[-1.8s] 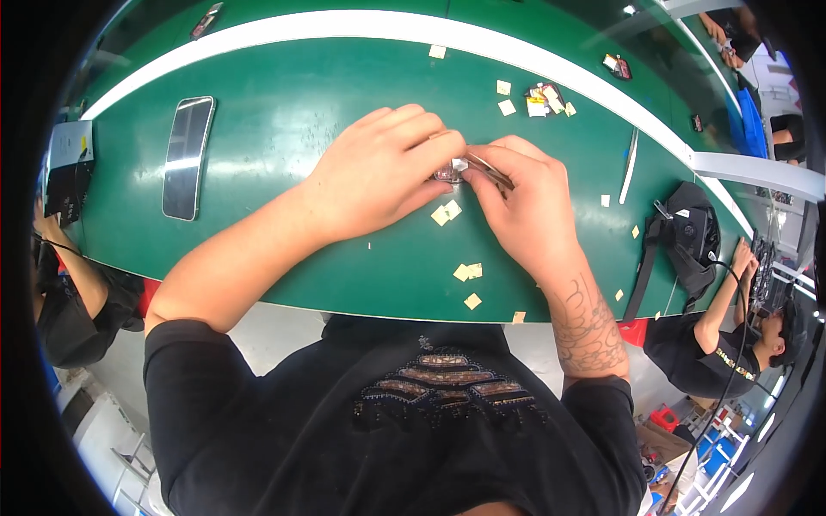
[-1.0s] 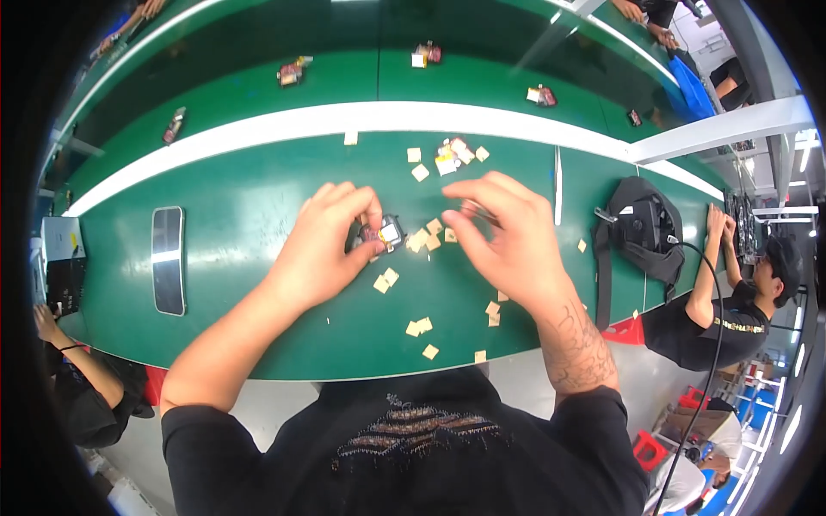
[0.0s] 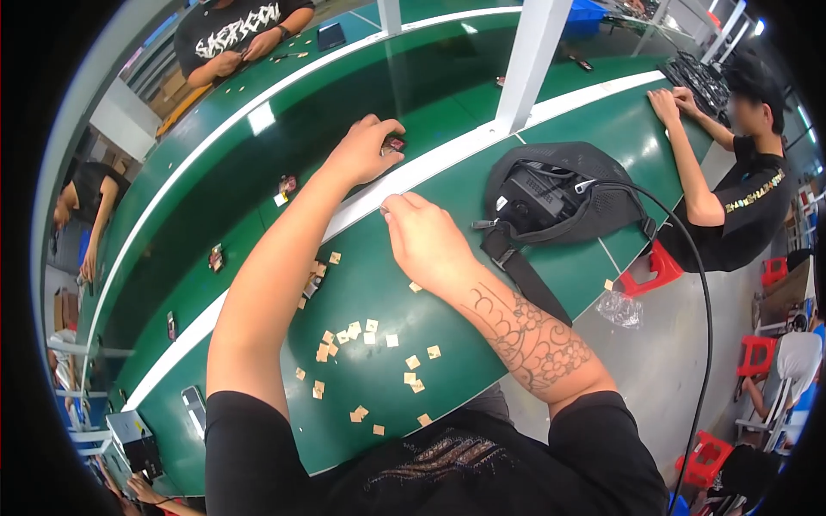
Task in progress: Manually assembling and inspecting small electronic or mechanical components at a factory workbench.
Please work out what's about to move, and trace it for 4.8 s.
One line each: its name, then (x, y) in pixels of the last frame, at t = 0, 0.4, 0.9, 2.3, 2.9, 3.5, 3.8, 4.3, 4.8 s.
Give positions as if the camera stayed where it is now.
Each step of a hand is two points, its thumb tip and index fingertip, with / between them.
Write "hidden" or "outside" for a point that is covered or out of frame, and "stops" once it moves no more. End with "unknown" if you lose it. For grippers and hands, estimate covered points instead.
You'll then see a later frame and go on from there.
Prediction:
small black electronic module: (321, 210) (346, 181) stops
small black electronic module: (392, 146) (347, 242) (321, 360) (318, 362) (311, 355) stops
metal tweezers: (385, 212) hidden hidden (335, 351) (338, 336) (324, 329) (325, 336) (334, 326) (343, 316)
left hand: (394, 155)/(396, 135) (355, 274)/(377, 254) (339, 376)/(318, 334) (329, 374)/(312, 332) (323, 366)/(302, 326) stops
right hand: (392, 217)/(389, 213) (381, 218)/(384, 218) (372, 242)/(356, 239) (347, 349)/(338, 343) (343, 340)/(334, 334) (333, 332)/(321, 326) (338, 338)/(335, 332) (347, 335)/(340, 328) (336, 334)/(331, 317)

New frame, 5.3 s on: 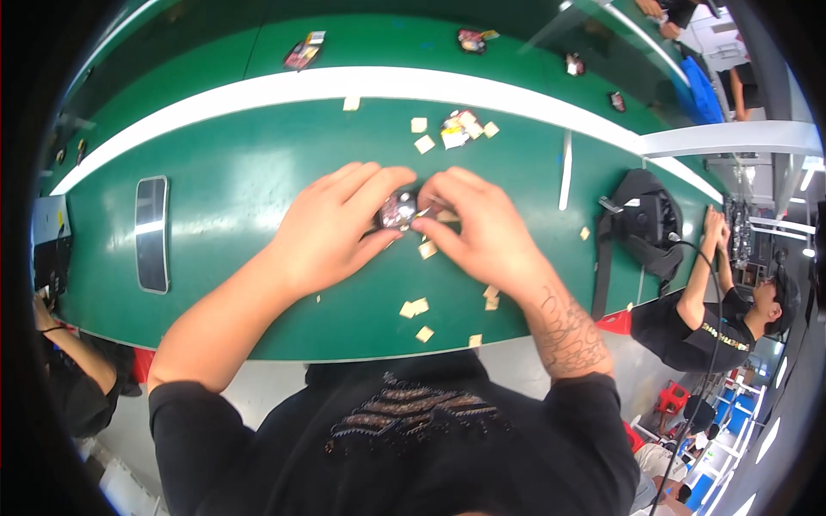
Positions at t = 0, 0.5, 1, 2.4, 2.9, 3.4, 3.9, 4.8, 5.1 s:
small black electronic module: (399, 210) (398, 211) (410, 214) (409, 220) (410, 218) (410, 218) (410, 217) (410, 228) (414, 220)
metal tweezers: (436, 213) (446, 206) (461, 200) (446, 215) (453, 211) (444, 212) (438, 226) (439, 277) (445, 266)
left hand: (391, 235)/(408, 180) (391, 236)/(401, 190) (392, 234)/(402, 203) (396, 239)/(394, 203) (397, 238)/(394, 205) (399, 236)/(394, 206) (400, 237)/(395, 201) (400, 246)/(401, 215) (398, 249)/(399, 230)
right hand: (418, 224)/(430, 204) (422, 223)/(430, 206) (432, 208)/(426, 195) (421, 219)/(414, 200) (425, 218)/(415, 199) (422, 216)/(414, 202) (421, 229)/(418, 218) (424, 278)/(419, 227) (428, 274)/(426, 223)

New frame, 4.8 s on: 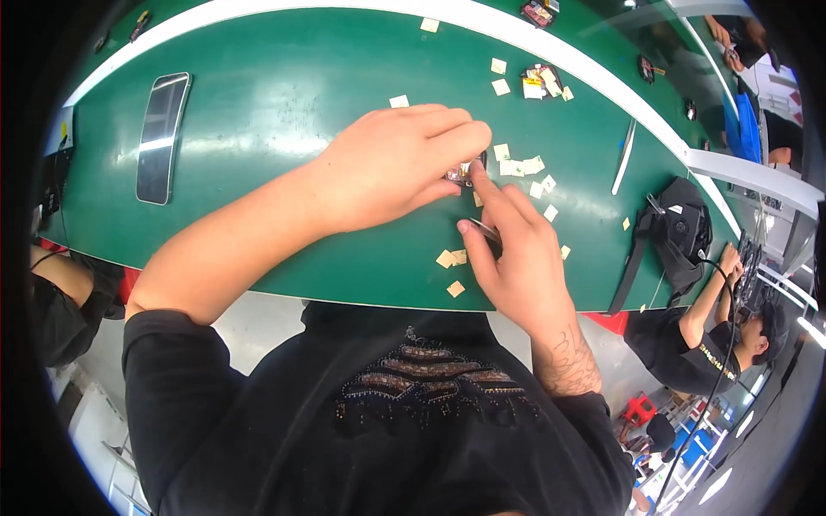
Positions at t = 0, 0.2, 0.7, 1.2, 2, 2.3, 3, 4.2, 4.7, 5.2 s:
small black electronic module: (465, 172) (481, 167) (504, 177) (632, 53) (673, 92) (694, 115) stops
small black electronic module: (690, 110) (690, 110) (690, 110) (690, 110) (653, 135) (617, 159) (503, 190) (513, 213) (525, 209) (517, 213)
small black electronic module: (647, 68) (647, 68) (647, 68) (647, 68) (647, 68) (647, 68) (674, 93) (619, 51) (585, 22) outside
small black electronic module: (539, 12) (539, 12) (539, 12) (539, 12) (539, 12) (539, 12) (539, 12) hidden hidden outside
metal tweezers: (484, 231) (494, 221) (608, 194) (627, 234) (613, 250) hidden hidden hidden hidden hidden
left hand: (451, 188)/(465, 154) (447, 192)/(455, 171) (452, 185)/(451, 166) (617, 50)/(636, 40) (697, 123)/(703, 121) (596, 178)/(619, 197) (469, 213)/(521, 147) (484, 236)/(554, 194) (485, 239)/(556, 221) (486, 237)/(562, 216)
right hand: (467, 229)/(475, 173) (475, 225)/(484, 170) (585, 197)/(606, 157) (617, 251)/(623, 239) (609, 262)/(620, 246) (617, 262)/(632, 246) (665, 98)/(680, 92) (608, 45)/(620, 43) (578, 29)/(588, 16) outside

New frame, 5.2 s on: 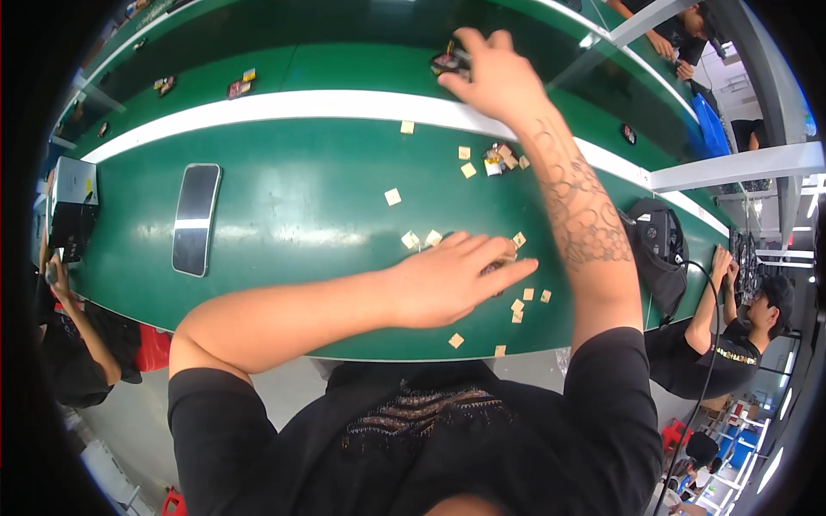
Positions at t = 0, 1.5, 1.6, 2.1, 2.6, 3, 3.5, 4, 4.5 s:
small black electronic module: (494, 267) (484, 277) (483, 278) (482, 270) (480, 268) (482, 270) (481, 274) (476, 265) (476, 265)
metal tweezers: hidden (493, 283) (496, 282) (521, 260) (523, 285) (518, 276) (529, 278) (534, 281) (507, 279)
small yellow paper square: hidden hidden hidden (507, 248) (511, 275) (500, 265) (516, 258) (525, 265) (524, 267)
left hand: (473, 293)/(532, 261) (465, 288)/(511, 238) (464, 288)/(510, 238) (463, 285)/(501, 234) (466, 285)/(491, 244) (466, 285)/(493, 246) (463, 284)/(487, 256) (454, 287)/(470, 275) (457, 288)/(471, 269)
right hand: (450, 78)/(462, 41) (503, 292)/(507, 291) (504, 290)/(508, 287) (491, 257)/(497, 243) (496, 281)/(498, 266) (493, 282)/(498, 265) (491, 280)/(501, 267) (504, 281)/(501, 261) (496, 281)/(490, 260)

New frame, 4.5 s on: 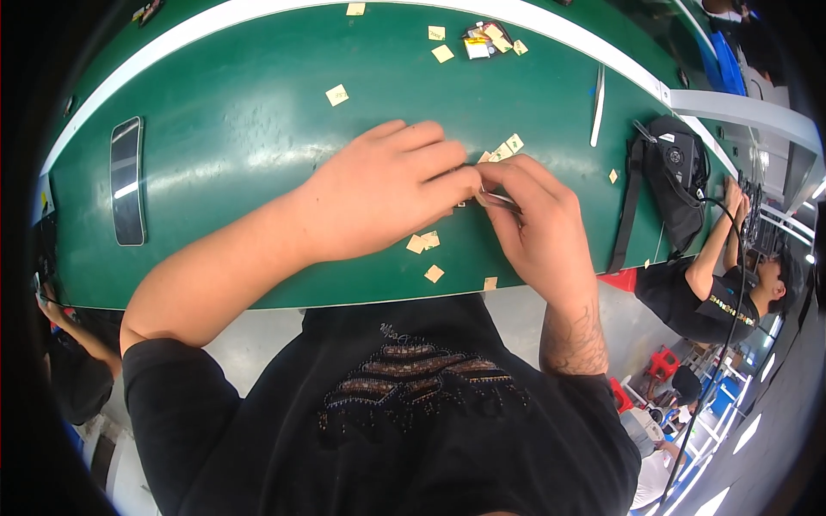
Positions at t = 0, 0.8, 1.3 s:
metal tweezers: (501, 199) (538, 205) (509, 203)
small yellow paper square: (523, 184) (521, 189) (480, 197)

